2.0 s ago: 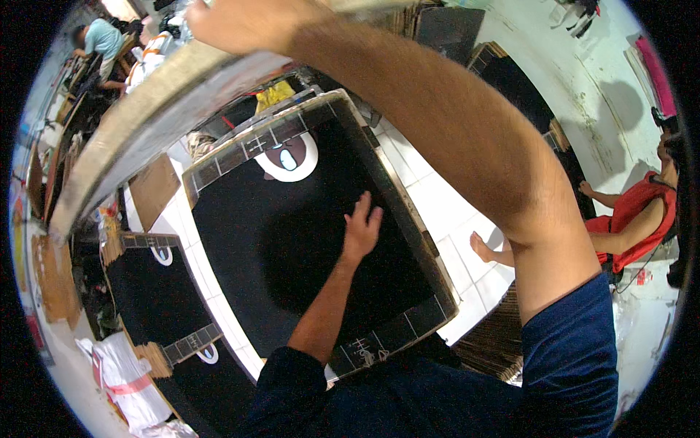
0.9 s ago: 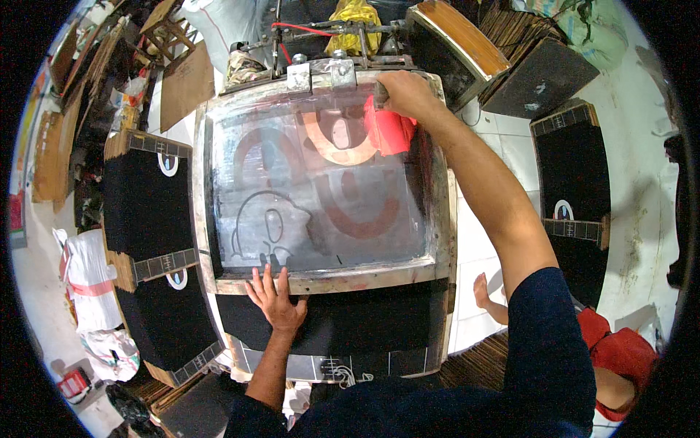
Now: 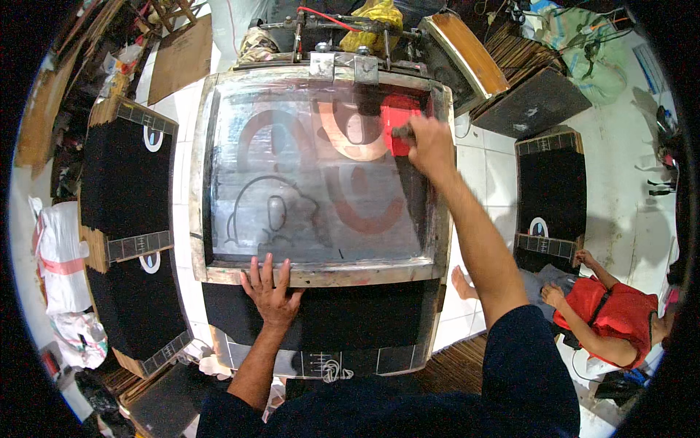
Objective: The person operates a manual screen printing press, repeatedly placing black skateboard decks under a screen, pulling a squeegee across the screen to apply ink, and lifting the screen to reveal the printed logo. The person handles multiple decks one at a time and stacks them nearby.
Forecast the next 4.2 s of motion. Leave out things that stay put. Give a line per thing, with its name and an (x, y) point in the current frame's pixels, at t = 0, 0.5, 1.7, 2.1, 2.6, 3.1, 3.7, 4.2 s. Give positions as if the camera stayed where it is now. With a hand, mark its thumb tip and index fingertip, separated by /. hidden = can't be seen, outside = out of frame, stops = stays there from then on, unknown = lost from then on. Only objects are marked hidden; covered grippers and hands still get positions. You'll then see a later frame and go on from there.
wooden screen printing frame: (323, 175) (323, 175) (302, 120) (339, 7) (389, 2) outside outside outside
small dark squeegee: (405, 132) (412, 124) (498, 180) stops
board with black printed fabric: hidden hidden hidden hidden (246, 278) (169, 310) (121, 315) (271, 259)
left hand: (298, 285)/(286, 262) (295, 286)/(286, 269) (137, 254)/(92, 258) (247, 342)/(250, 339) (245, 342)/(241, 339) (141, 336)/(142, 336) (121, 427)/(129, 426) (186, 342)/(194, 342)
right hand: (414, 139)/(412, 129) (418, 132)/(417, 114) (567, 77)/(569, 54) unknown

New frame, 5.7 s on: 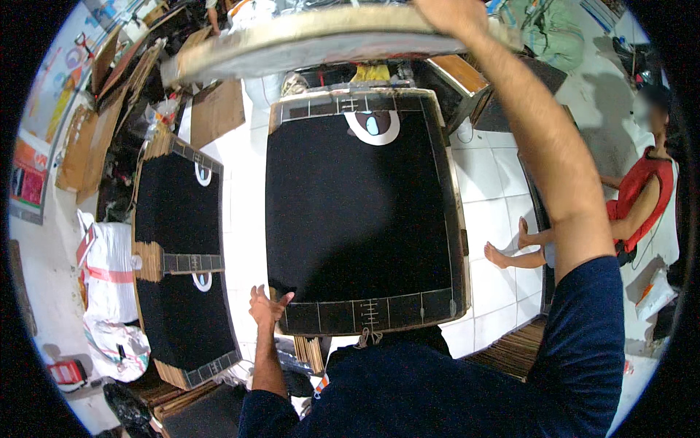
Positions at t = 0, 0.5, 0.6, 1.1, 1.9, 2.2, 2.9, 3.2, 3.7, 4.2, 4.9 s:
wooden screen printing frame: (345, 46) (352, 161) (356, 163) (354, 162) (354, 162) (354, 162) (354, 162) (354, 162) (344, 99) (351, 36) (362, 35)
small dark squeegee: (402, 69) (402, 69) (402, 69) (398, 87) (397, 94) (405, 122) (400, 95) stops
board with black printed fabric: (361, 214) (372, 262) stops
left hand: (290, 296)/(260, 288) (281, 225)/(301, 229) (288, 227)/(309, 238) (344, 246)/(328, 224) (342, 246)/(328, 225) (342, 242)/(329, 222) (338, 243)/(331, 224) (339, 240)/(330, 223) (272, 159)/(236, 136) (299, 332)/(299, 331) (226, 303)/(230, 310)
right hand: outside (409, 173)/(413, 154) (412, 143)/(414, 126) (401, 103)/(396, 94) (402, 105)/(402, 100) (412, 133)/(410, 127) (402, 104)/(397, 89) (410, 100)/(412, 80) (399, 58)/(416, 47) outside outside

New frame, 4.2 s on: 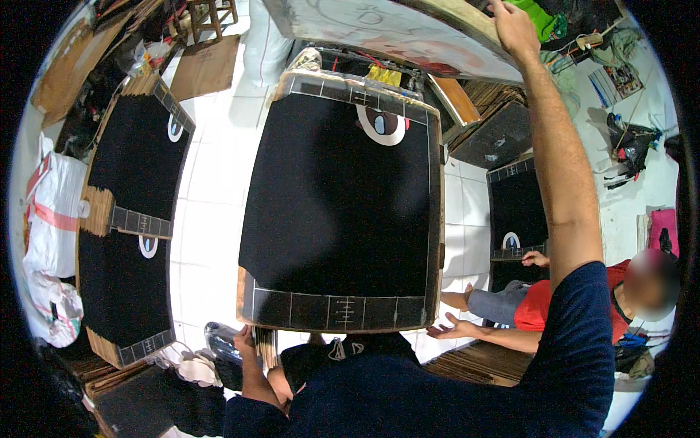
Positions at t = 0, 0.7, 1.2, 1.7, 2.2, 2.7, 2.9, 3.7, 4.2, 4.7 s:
wooden screen printing frame: (405, 33) (409, 36) (385, 33) (374, 36) (372, 33) (373, 31) (374, 25) (350, 158) stops
small dark squeegee: (413, 99) (413, 99) (413, 99) (413, 99) (413, 99) (413, 99) (413, 99) (413, 99) (408, 107) (412, 127)
board with black printed fabric: hidden (213, 233) (110, 235) (280, 222) (344, 219) (346, 212) (349, 210) (360, 254) stops
left hand: (247, 322)/(246, 320) (178, 277)/(180, 285) unknown
right hand: outside/(498, 11) outside/(494, 12) (487, 1)/(491, 13) (484, 8)/(487, 18) (486, 9)/(487, 18) (485, 1)/(487, 11) (485, 1)/(485, 10) (408, 160)/(419, 143) (407, 118)/(410, 103) (417, 133)/(411, 122)

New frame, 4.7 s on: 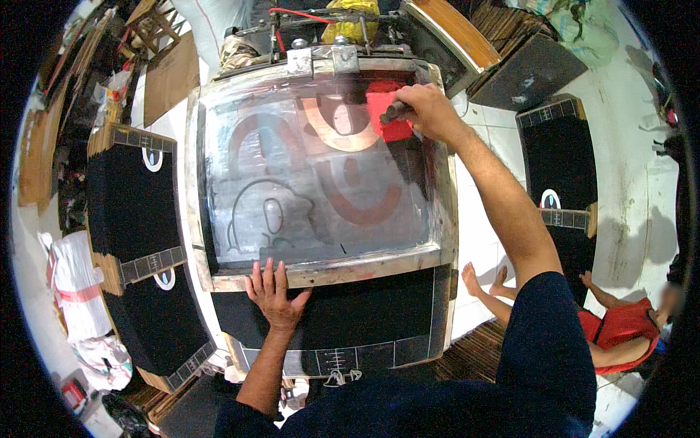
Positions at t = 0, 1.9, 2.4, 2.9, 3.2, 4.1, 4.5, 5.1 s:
wooden screen printing frame: (323, 173) (314, 191) (271, 7) outside outside outside outside outside
small dark squeegee: (397, 111) (400, 75) stops
board with black printed fabric: hidden hidden hidden hidden (254, 306) (139, 323) (285, 264) (325, 250)
left hand: (309, 285)/(281, 262) (291, 295)/(261, 269) (185, 295)/(182, 294) (269, 338)/(269, 335) (257, 334)/(256, 331) (153, 437)/outside (212, 341)/(221, 345) (245, 331)/(230, 336)
right hand: (408, 115)/(395, 100) (381, 252)/(397, 225) unknown

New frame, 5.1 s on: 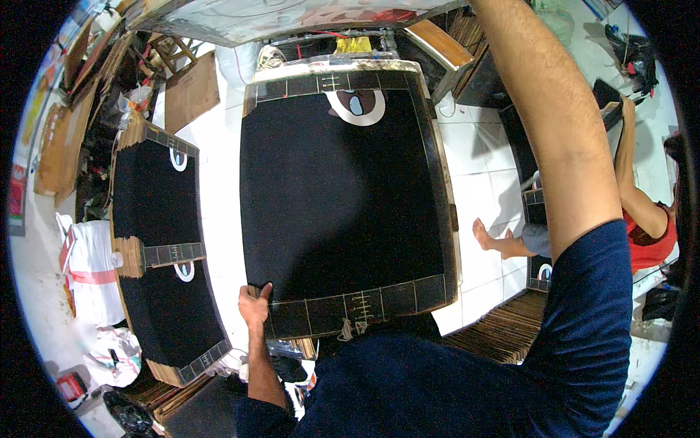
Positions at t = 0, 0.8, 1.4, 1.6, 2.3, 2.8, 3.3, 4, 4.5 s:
wooden screen printing frame: (306, 16) (311, 14) (338, 138) (339, 138) (339, 139) (339, 139) (339, 139) (339, 124) (312, 17)
small dark squeegee: (389, 56) (389, 56) (389, 56) (380, 60) (389, 83) (392, 92) (392, 81) (389, 51) hidden
board with black printed fabric: (345, 199) (346, 191) (358, 247) stops
left hand: (270, 284)/(255, 293) (270, 264)/(245, 268) (293, 206)/(311, 218) (321, 223)/(302, 223) (326, 234)/(304, 209) (324, 229)/(306, 206) (317, 225)/(310, 203) (322, 205)/(304, 185) (246, 265)/(242, 268)
right hand: outside outside (383, 106)/(389, 82) (383, 70)/(379, 49) (397, 94)/(388, 87) (395, 107)/(392, 101) (394, 96)/(389, 82) (382, 167)/(389, 146) outside

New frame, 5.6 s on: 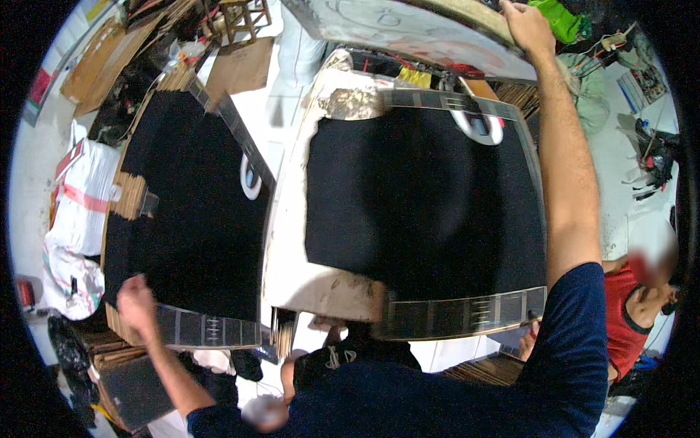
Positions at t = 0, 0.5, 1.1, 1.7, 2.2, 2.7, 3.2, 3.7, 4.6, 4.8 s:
wooden screen printing frame: (421, 27) (417, 36) (411, 34) (412, 21) (408, 23) (423, 12) (444, 1) (435, 47) (415, 127) (383, 156)
board with black printed fabric: (202, 235) (178, 232) (365, 213) (370, 207) (371, 208) (379, 197) (375, 197) (377, 200) (413, 233) (413, 233)
left hand: (137, 281)/(134, 283) (101, 362)/(111, 366) (258, 265)/(253, 271) (273, 267)/(248, 269) (274, 264)/(250, 264) (322, 192)/(292, 158) (414, 136)/(405, 101) (411, 135)/(404, 98) (297, 152)/(310, 144) (315, 198)/(326, 207)
right hand: (505, 2)/(509, 11) (504, 4)/(506, 11) (499, 8)/(503, 17) outside outside outside/(509, 2) outside unknown

